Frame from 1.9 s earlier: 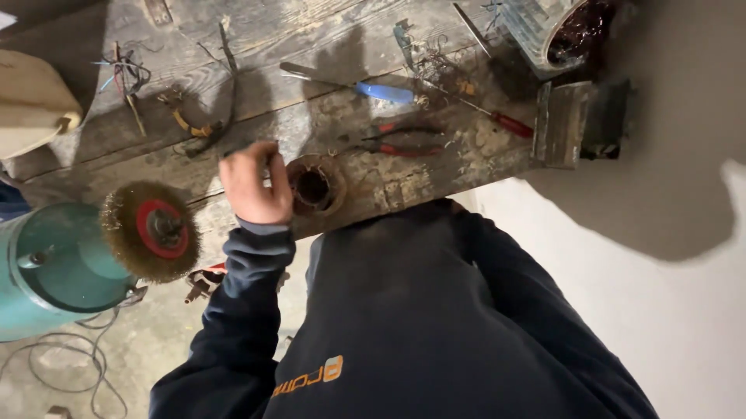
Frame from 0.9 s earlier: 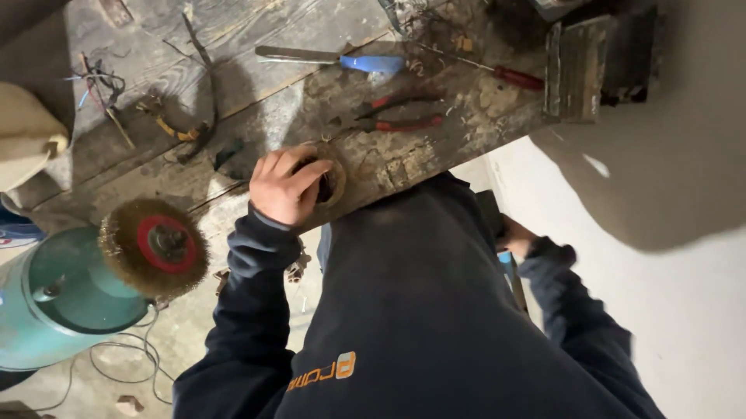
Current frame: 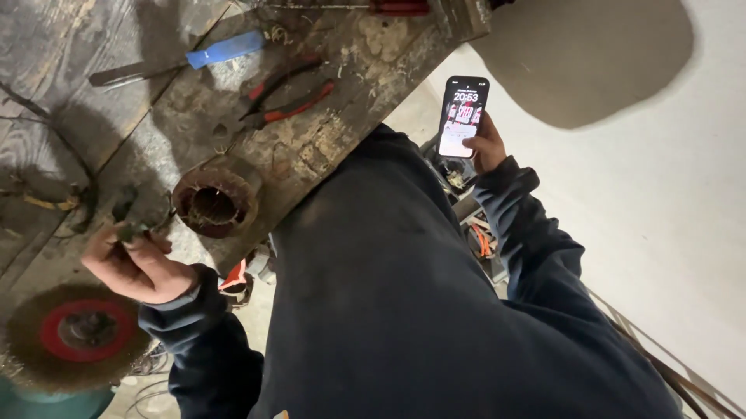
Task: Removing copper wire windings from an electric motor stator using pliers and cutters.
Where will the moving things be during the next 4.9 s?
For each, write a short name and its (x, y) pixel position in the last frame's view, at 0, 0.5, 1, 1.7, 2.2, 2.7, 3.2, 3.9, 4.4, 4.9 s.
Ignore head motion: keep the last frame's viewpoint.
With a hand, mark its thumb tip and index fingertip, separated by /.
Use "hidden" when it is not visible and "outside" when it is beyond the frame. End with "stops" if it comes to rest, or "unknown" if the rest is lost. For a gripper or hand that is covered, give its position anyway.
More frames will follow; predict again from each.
black smartphone: (463, 116) (461, 125) (457, 121) hidden hidden hidden hidden (426, 125) (431, 124) (438, 111)
dark insulation scrap: (135, 228) (147, 154) stops
left hand: (130, 239)/(125, 233) (170, 226)/(161, 212) (217, 211)/(198, 199) (216, 214)/(179, 198) (229, 216)/(181, 200) (212, 212)/(194, 207) (219, 211)/(192, 201) (217, 214)/(186, 201) (218, 214)/(189, 204) (199, 212)/(173, 205)
right hand: (468, 148)/(464, 103) (479, 125)/(461, 113) (479, 96)/(438, 105) (439, 130)/(434, 121) (414, 125)/(409, 122) (422, 114)/(417, 108) (402, 118)/(394, 112) (442, 133)/(437, 119) (434, 137)/(427, 125) (449, 138)/(435, 98)

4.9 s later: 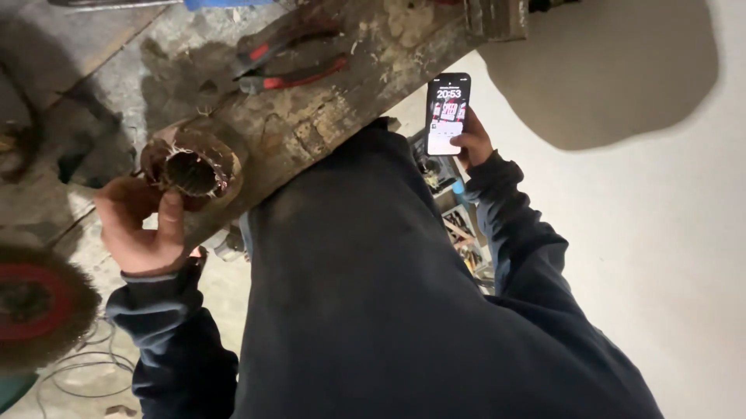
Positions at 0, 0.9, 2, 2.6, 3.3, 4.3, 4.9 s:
round motor stator with copper windings: (194, 166) (194, 166) (194, 166) (194, 166) (194, 166) (194, 166) (226, 169)
black smartphone: (448, 114) (440, 115) (427, 123) (427, 122) (427, 121) hidden hidden
left hand: (172, 198)/(140, 187) (180, 195)/(154, 192) (187, 190)/(158, 188) (189, 194)/(161, 193) (198, 194)/(163, 174) (238, 202)/(181, 178) (234, 207)/(186, 186)
right hand: (456, 145)/(447, 99) (453, 129)/(437, 100) (442, 144)/(421, 106) (439, 146)/(425, 108) (442, 142)/(424, 107) (440, 117)/(438, 111) (427, 111)/(419, 105)

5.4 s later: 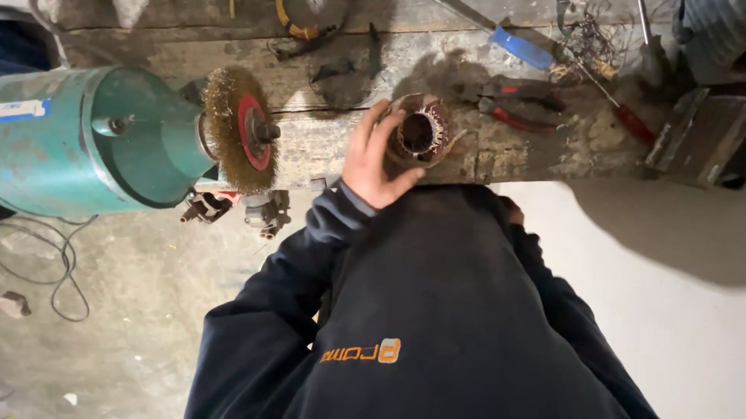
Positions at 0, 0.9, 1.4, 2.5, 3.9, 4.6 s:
round motor stator with copper windings: (420, 130) (418, 127) (419, 132) (424, 128) (428, 136) (435, 133)
red and black pliers: (516, 106) (516, 106) (516, 106) (516, 106) (553, 90) (502, 129)
left hand: (417, 172)/(397, 113) (420, 161)/(407, 80) (424, 179)/(407, 94) (419, 139)/(399, 91) (434, 143)/(428, 132) (443, 133)/(426, 125)
right hand: (496, 200)/(497, 197) (440, 159)/(427, 87) (429, 176)/(425, 85) (431, 128)/(421, 91) (538, 107)/(529, 93) (511, 130)/(504, 96)

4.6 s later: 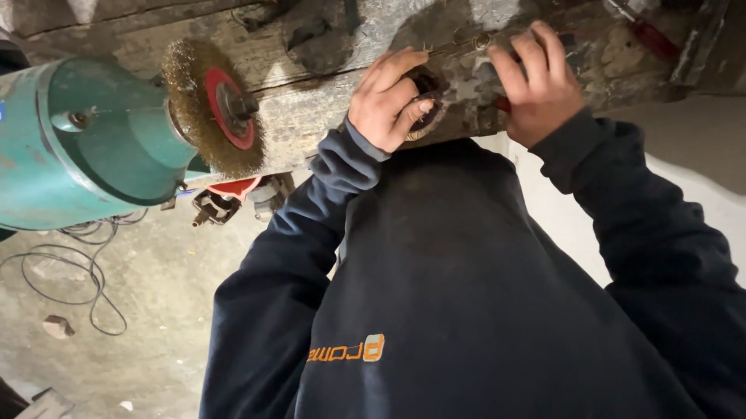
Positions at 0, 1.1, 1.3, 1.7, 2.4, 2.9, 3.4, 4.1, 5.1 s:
round motor stator with copper windings: (421, 105) (399, 135) (395, 127) (402, 114) (410, 112) (413, 112) (420, 106) (430, 100) (408, 98)
red and black pliers: (499, 91) (458, 162) (460, 149) (453, 134) (469, 121) (472, 138) (460, 142) (488, 120) (488, 59)
left hand: (431, 104)/(412, 97) (420, 157)/(403, 110) (412, 148)/(391, 110) (419, 139)/(393, 110) (410, 105)/(396, 110) (401, 104)/(397, 110) (405, 111)/(400, 103) (455, 104)/(440, 94) (435, 146)/(444, 138)
right hand: (509, 91)/(497, 53) (493, 187)/(456, 179) (484, 176)/(462, 133) (471, 150)/(470, 106) (487, 135)/(480, 92) (481, 161)/(471, 112) (470, 162)/(464, 135) (491, 150)/(489, 104) (450, 98)/(461, 45)

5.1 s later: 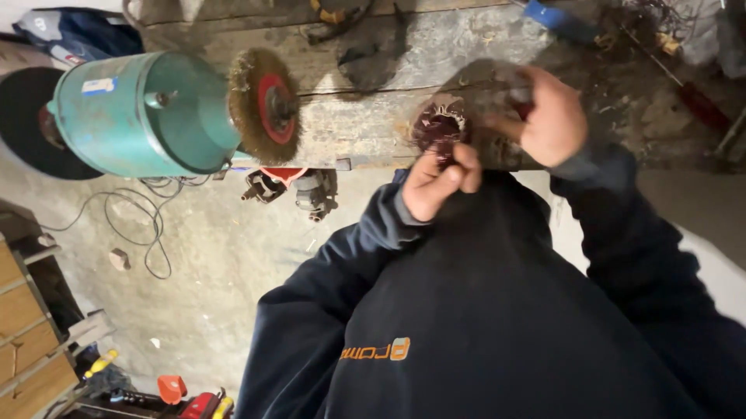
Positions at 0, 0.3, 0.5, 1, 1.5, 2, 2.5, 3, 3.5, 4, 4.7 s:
round motor stator with copper windings: (438, 126) (451, 118) (475, 117) (508, 121) (509, 119) (500, 120) (502, 121) (508, 122) (511, 119) (512, 126) (513, 128)
red and black pliers: (520, 95) (545, 173) (516, 170) (565, 168) (565, 165) (505, 172) (508, 167) (564, 167) (545, 165) (506, 166) (516, 158)
bundle of copper wire: (442, 142) (442, 93) (479, 65) (494, 73) (490, 80) (480, 92) (468, 95) (462, 94) stops
left hand: (458, 171)/(469, 165) (464, 145)/(467, 125) (488, 117)/(496, 92) (521, 118)/(520, 115) (518, 125)/(518, 124) (514, 136)/(516, 130) (509, 135)/(507, 129) (508, 131)/(508, 124) (506, 127)/(506, 119) (499, 124)/(500, 117) (500, 130)/(504, 120)
right hand: (485, 126)/(501, 77) (525, 190)/(527, 165) (508, 195)/(529, 148) (540, 172)/(575, 132) (537, 169)/(568, 132) (499, 197)/(490, 176) (505, 189)/(516, 166) (542, 172)/(571, 143) (526, 186)/(555, 144) (502, 193)/(510, 165) (516, 178)/(525, 149)

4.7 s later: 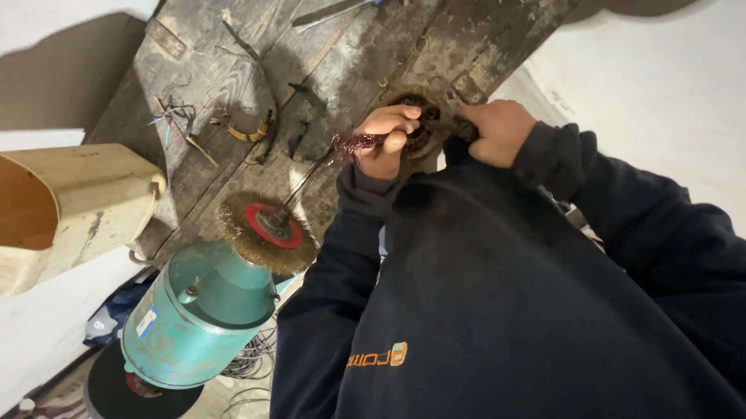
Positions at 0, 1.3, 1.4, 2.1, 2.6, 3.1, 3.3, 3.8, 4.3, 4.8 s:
round motor stator with copper windings: (415, 126) (447, 119) (451, 119) (433, 109) (413, 113) (415, 120) (428, 118) (443, 119) (441, 113) (443, 106)
red and black pliers: (460, 128) (473, 122) (470, 125) (473, 104) (485, 89) (455, 108) (456, 110) (466, 115) (484, 101) (485, 49)
bundle of copper wire: (358, 142) (383, 136) (392, 126) (378, 113) (360, 99) (375, 101) (374, 98) (388, 95) (381, 104) (385, 105)
left hand: (403, 138)/(406, 125) (440, 115)/(449, 88) (449, 102)/(452, 72) (454, 128)/(441, 66) (345, 75)/(388, 81) (355, 80)/(400, 92) (359, 82)/(403, 85) (435, 94)/(458, 94) (421, 91)/(444, 92) (409, 96)/(424, 84)
right hand: (474, 143)/(462, 115) (472, 132)/(471, 102) (467, 142)/(466, 110) (488, 110)/(483, 75) (486, 104)/(473, 50) (463, 121)/(445, 87) (455, 126)/(443, 77) (448, 117)/(451, 74) (471, 109)/(464, 67) (456, 54)/(463, 6)

